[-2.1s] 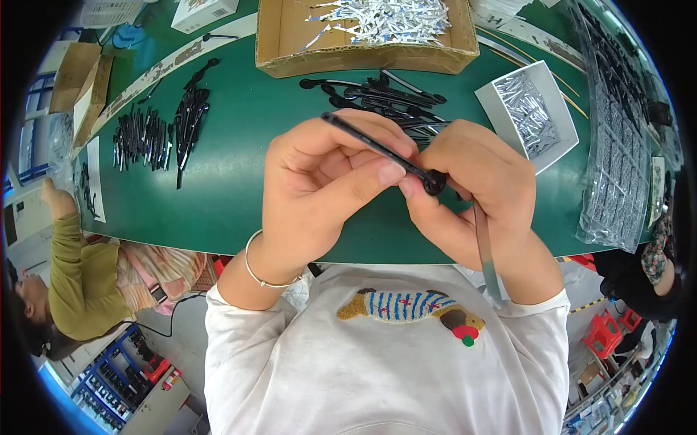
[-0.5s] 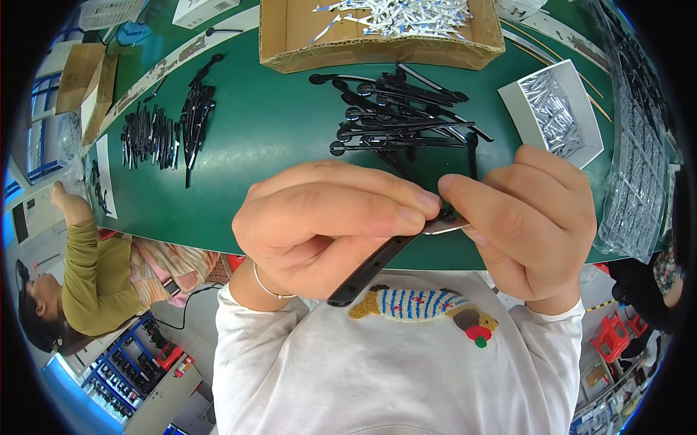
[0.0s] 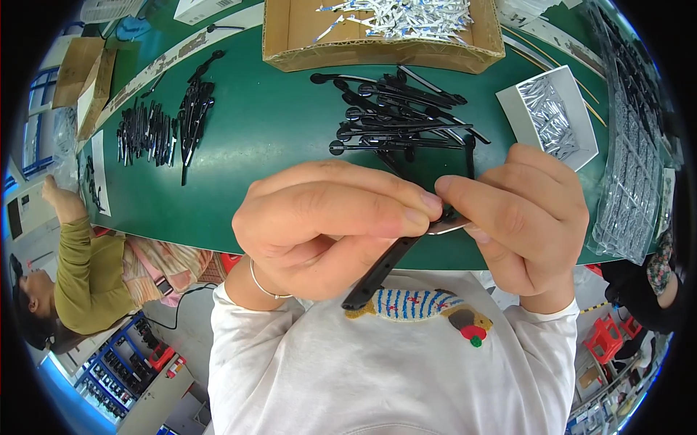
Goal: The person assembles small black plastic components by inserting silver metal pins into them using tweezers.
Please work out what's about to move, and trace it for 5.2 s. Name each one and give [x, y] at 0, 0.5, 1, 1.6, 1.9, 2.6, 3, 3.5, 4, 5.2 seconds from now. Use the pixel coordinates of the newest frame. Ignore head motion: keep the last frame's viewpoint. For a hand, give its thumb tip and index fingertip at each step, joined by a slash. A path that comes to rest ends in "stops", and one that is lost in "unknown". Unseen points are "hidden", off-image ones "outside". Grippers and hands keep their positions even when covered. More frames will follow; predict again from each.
metal tweezers: [451, 226] [448, 225] [439, 214] [508, 167] [468, 117] [490, 103] [505, 102] [492, 135] [507, 142] [487, 131]
black plastic arm with round end: [392, 257] [389, 250] [409, 245] [411, 192] [429, 140] [444, 157] [442, 149] [419, 160] [422, 170] [206, 127]
left hand: [392, 219]/[412, 215] [393, 217]/[411, 211] [397, 206]/[415, 198] [398, 194]/[397, 172] [426, 190]/[415, 167] [442, 186]/[434, 176] [428, 162]/[404, 184] [400, 173]/[416, 166] [395, 184]/[423, 162] [194, 144]/[188, 139]
right hand: [461, 230]/[459, 185] [465, 224]/[462, 183] [472, 228]/[479, 203] [488, 186]/[488, 151] [433, 150]/[418, 139] [460, 138]/[437, 135] [472, 122]/[450, 146] [455, 144]/[446, 156] [460, 154]/[455, 156] [457, 130]/[484, 137]

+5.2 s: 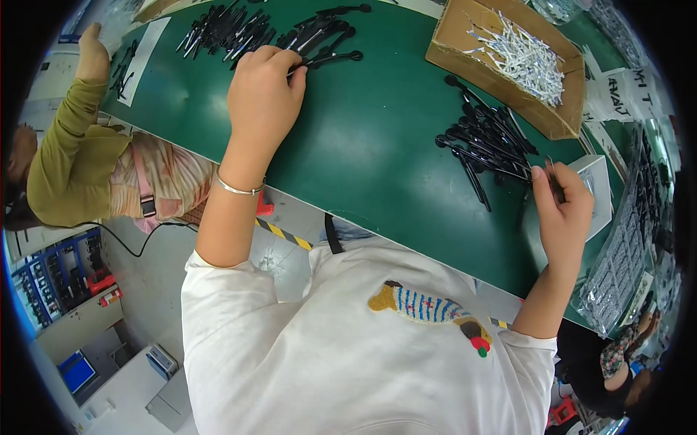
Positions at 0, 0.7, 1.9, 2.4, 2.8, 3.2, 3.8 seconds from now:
metal tweezers: [553, 181] [548, 198] [542, 205] [594, 190] [626, 180] [600, 212] [552, 234]
black plastic arm with round end: hidden [526, 152] [533, 175] [550, 176] [546, 174] [538, 167] [544, 173]
left hand: [302, 67]/[299, 58] [532, 142]/[521, 134] [515, 171]/[531, 164] [518, 172]/[536, 158] [517, 174]/[533, 158] [508, 169]/[524, 155] [512, 175]/[528, 163]
right hand: [536, 171]/[547, 184] [524, 181]/[543, 159] [541, 189]/[553, 173] [653, 170]/[654, 150] [612, 161]/[605, 152] [622, 228]/[613, 205] [541, 234]/[557, 241]

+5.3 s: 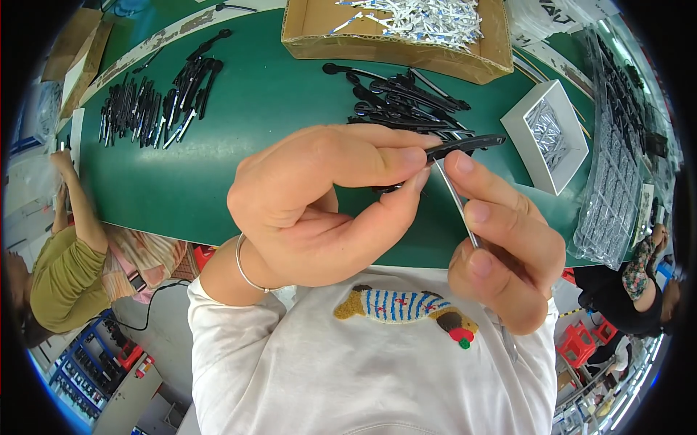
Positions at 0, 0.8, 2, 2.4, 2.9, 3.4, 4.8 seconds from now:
metal tweezers: [470, 234] [483, 205] [500, 263] [483, 256] [493, 259] [509, 247] [474, 265]
black plastic arm with round end: [441, 151] [434, 139] [433, 172] [435, 166] [448, 174] [437, 158] [424, 157]
left hand: [396, 176]/[399, 163] [391, 165]/[397, 151] [409, 185]/[418, 155] [409, 172]/[427, 144] [427, 171]/[435, 147] [414, 154]/[418, 130] [394, 149]/[390, 123]
right hand: [460, 235]/[473, 265] [481, 224]/[503, 229] [454, 189]/[456, 188] [454, 174]/[464, 165] [470, 179]/[474, 175] [480, 173]/[480, 163] [441, 185]/[448, 179]

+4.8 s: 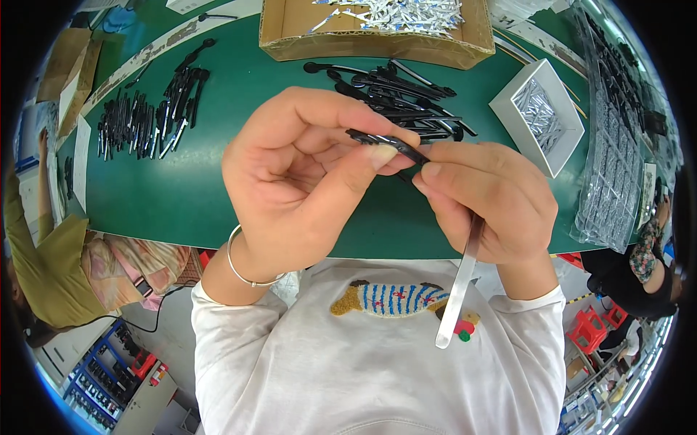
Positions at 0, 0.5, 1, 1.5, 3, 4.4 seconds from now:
metal tweezers: [468, 259] [472, 260] [462, 257] [455, 259] [518, 145] [497, 133]
black plastic arm with round end: [407, 149] [410, 149] [402, 147] [397, 144] [417, 178] [378, 142]
left hand: [374, 144]/[367, 117] [383, 149]/[372, 118] [366, 144]/[355, 119] [361, 142]/[350, 112] [380, 184]/[384, 170] [360, 150]/[346, 130]
right hand: [430, 177]/[434, 171] [430, 179]/[439, 172] [425, 179]/[426, 169] [419, 175]/[427, 169] [433, 181]/[437, 177] [436, 162]/[422, 188]

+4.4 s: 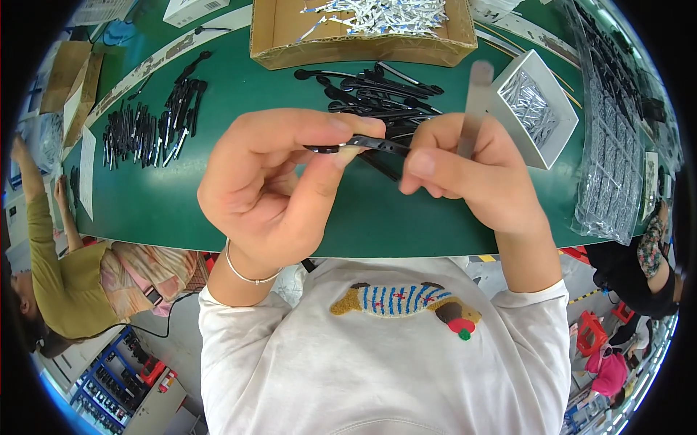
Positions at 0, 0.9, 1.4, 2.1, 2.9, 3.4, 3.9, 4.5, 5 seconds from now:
metal tweezers: [472, 122] [478, 176] hidden hidden hidden hidden hidden [395, 83] [452, 148]
black plastic arm with round end: [368, 142] [387, 140] [397, 135] hidden hidden [93, 154] stops
pile of black plastic arms: [151, 129] [151, 129] [151, 129] [151, 129] [151, 129] [92, 183] [110, 165] [143, 140] [156, 146]
left hand: [335, 146]/[321, 129] [363, 147]/[366, 122] [361, 142]/[363, 119] [127, 154]/[126, 152] [100, 143]/[92, 157] [123, 114]/[111, 122] [130, 106]/[117, 105] [176, 102]/[155, 81] [167, 78]/[159, 59]
right hand: [412, 154]/[403, 181] [422, 153]/[416, 127] [435, 134]/[434, 136] outside/[468, 6] [426, 3]/outside [430, 8]/[438, 4] outside [372, 71]/[414, 69] [424, 128]/[458, 135]

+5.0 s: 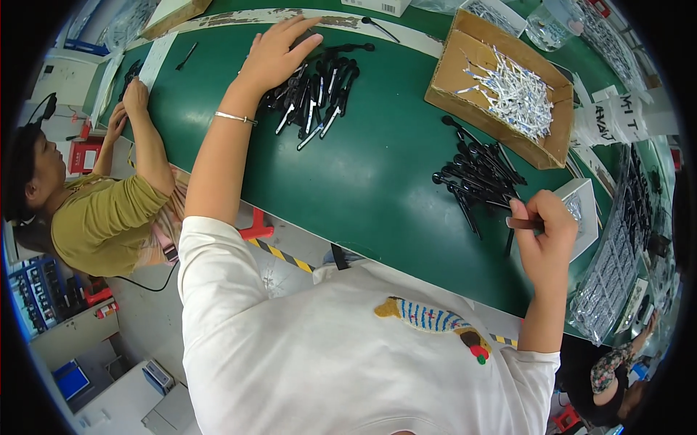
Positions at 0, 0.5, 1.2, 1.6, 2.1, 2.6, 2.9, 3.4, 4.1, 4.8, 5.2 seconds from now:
metal tweezers: [527, 224] [527, 230] [527, 232] [533, 233] [579, 203] [546, 228] [542, 271] [592, 243] [604, 223] [611, 210] [519, 243]
black plastic arm with round end: hidden hidden hidden hidden [532, 168] [523, 201] [525, 190] [525, 180] [520, 192] [512, 175] [533, 161]
silver metal pin: hidden hidden hidden hidden hidden hidden hidden hidden hidden [589, 208] [523, 183]
white backing strip: hidden hidden hidden hidden [532, 184] [525, 204] [538, 208] [556, 203] hidden hidden hidden
left hand: [316, 39]/[314, 17] [261, 35]/[266, 23] [298, 47]/[309, 34] [319, 9]/[318, 4] [523, 181]/[531, 164] [513, 204]/[523, 191] [512, 187]/[522, 175] [504, 177]/[514, 170] [511, 194]/[521, 183] [499, 175]/[508, 162] [513, 157]/[519, 150]
right hand: [515, 204]/[534, 218] [515, 212]/[532, 226] [517, 214]/[526, 221] [522, 215]/[531, 217] [542, 191]/[548, 175] [526, 208]/[537, 202] [540, 229]/[550, 227] [565, 210]/[569, 203] [574, 234]/[579, 215] [590, 216]/[592, 208] [537, 208]/[544, 195]

